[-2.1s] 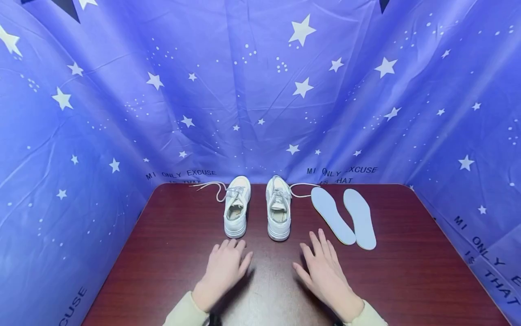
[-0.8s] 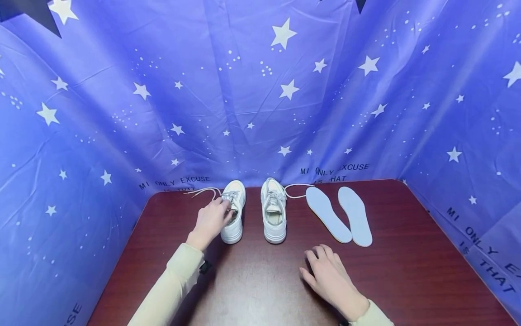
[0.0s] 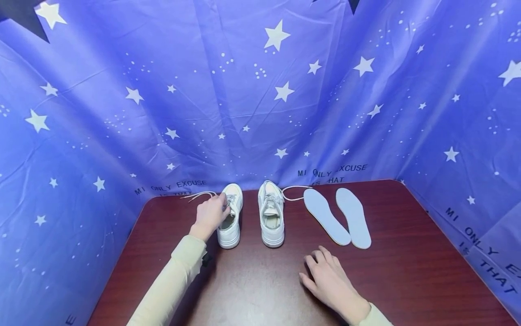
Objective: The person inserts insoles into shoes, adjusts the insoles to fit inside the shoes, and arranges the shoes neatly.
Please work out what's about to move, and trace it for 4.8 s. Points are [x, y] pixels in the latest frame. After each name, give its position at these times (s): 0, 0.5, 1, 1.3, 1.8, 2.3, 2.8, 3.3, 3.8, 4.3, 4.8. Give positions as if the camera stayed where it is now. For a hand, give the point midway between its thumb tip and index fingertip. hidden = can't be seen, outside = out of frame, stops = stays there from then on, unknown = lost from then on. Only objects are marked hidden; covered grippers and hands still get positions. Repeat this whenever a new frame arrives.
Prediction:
white lace-up sneaker: [230, 216] [230, 216] [226, 223] [225, 231] [223, 243] [229, 266] [247, 276] [259, 274] stops
left hand: [232, 207] [228, 206] [226, 210] [224, 215] [221, 227] [228, 247] [247, 259] [260, 263] [272, 265] [276, 268] [272, 266]
right hand: [311, 270] [310, 272] [310, 271] [309, 271] [311, 272] [314, 273] [316, 271] [310, 255] [297, 271] [296, 277] [298, 278]

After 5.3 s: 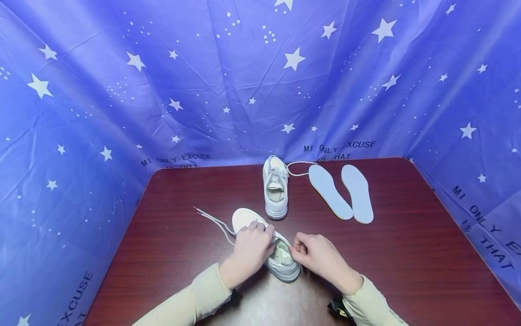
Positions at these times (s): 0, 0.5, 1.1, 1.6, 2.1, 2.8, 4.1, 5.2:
right hand: [301, 252] [304, 249] [306, 244] [305, 246] [304, 238] [306, 236] [309, 244] [307, 247]

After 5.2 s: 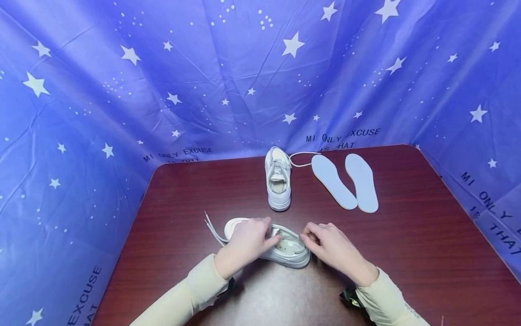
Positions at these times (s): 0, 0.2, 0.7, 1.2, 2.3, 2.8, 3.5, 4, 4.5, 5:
white lace-up sneaker: [269, 244] [268, 244] [268, 243] [270, 244] [270, 234] [270, 230] [270, 234] [272, 244] stops
left hand: [280, 237] [280, 239] [273, 236] [270, 233] [272, 221] [274, 220] [273, 224] [275, 234] stops
right hand: [311, 239] [311, 239] [310, 241] [312, 240] [314, 239] [318, 235] [332, 210] [339, 187] [336, 180] [334, 180]

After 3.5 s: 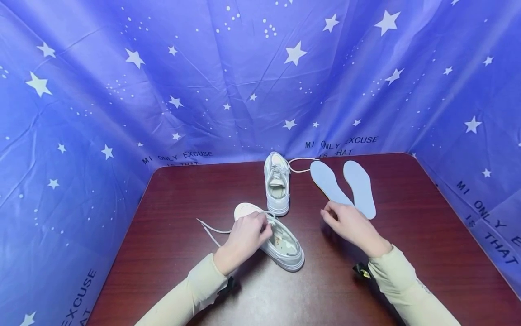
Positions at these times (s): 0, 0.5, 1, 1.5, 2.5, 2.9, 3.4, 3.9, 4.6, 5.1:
white lace-up sneaker: [269, 238] [271, 248] [272, 248] [272, 247] [274, 248] [273, 248] stops
pale blue insole: [332, 188] [332, 188] [332, 188] [330, 188] [332, 197] [329, 204] [323, 215] [323, 231] [326, 246] [325, 255]
left hand: [272, 229] [274, 239] stops
right hand: [331, 215] [338, 193] [335, 186] [332, 186] [334, 192] [332, 197] [326, 209] [325, 225] [331, 239] [328, 250]

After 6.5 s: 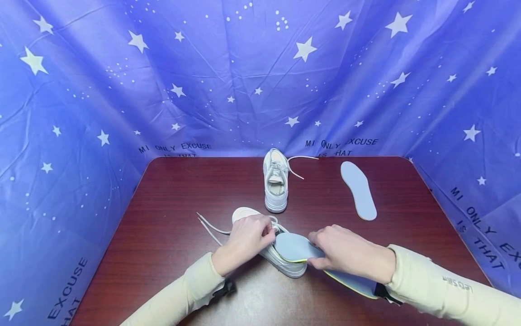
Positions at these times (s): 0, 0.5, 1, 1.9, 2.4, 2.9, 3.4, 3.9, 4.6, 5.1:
pale blue insole: [326, 263] [324, 262] [322, 259] [311, 254] [303, 252] [296, 247] [297, 248] [298, 248] [290, 244] [286, 243]
right hand: [321, 258] [319, 257] [316, 255] [308, 250] [303, 248] [297, 245] [305, 255] [314, 259] [306, 251] [303, 249]

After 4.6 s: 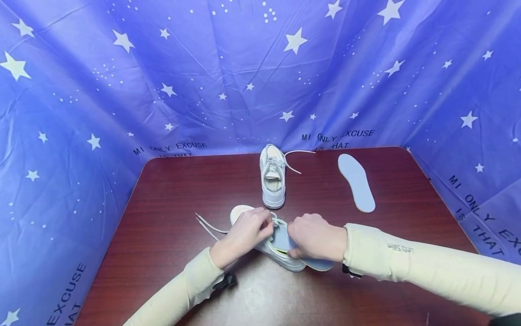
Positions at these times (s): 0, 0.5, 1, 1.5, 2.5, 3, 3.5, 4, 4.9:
pale blue insole: [287, 241] [283, 240] [280, 239] stops
right hand: [303, 247] [300, 246] [296, 245] [295, 246] [304, 248] [296, 244] [292, 243] [302, 251] [296, 243]

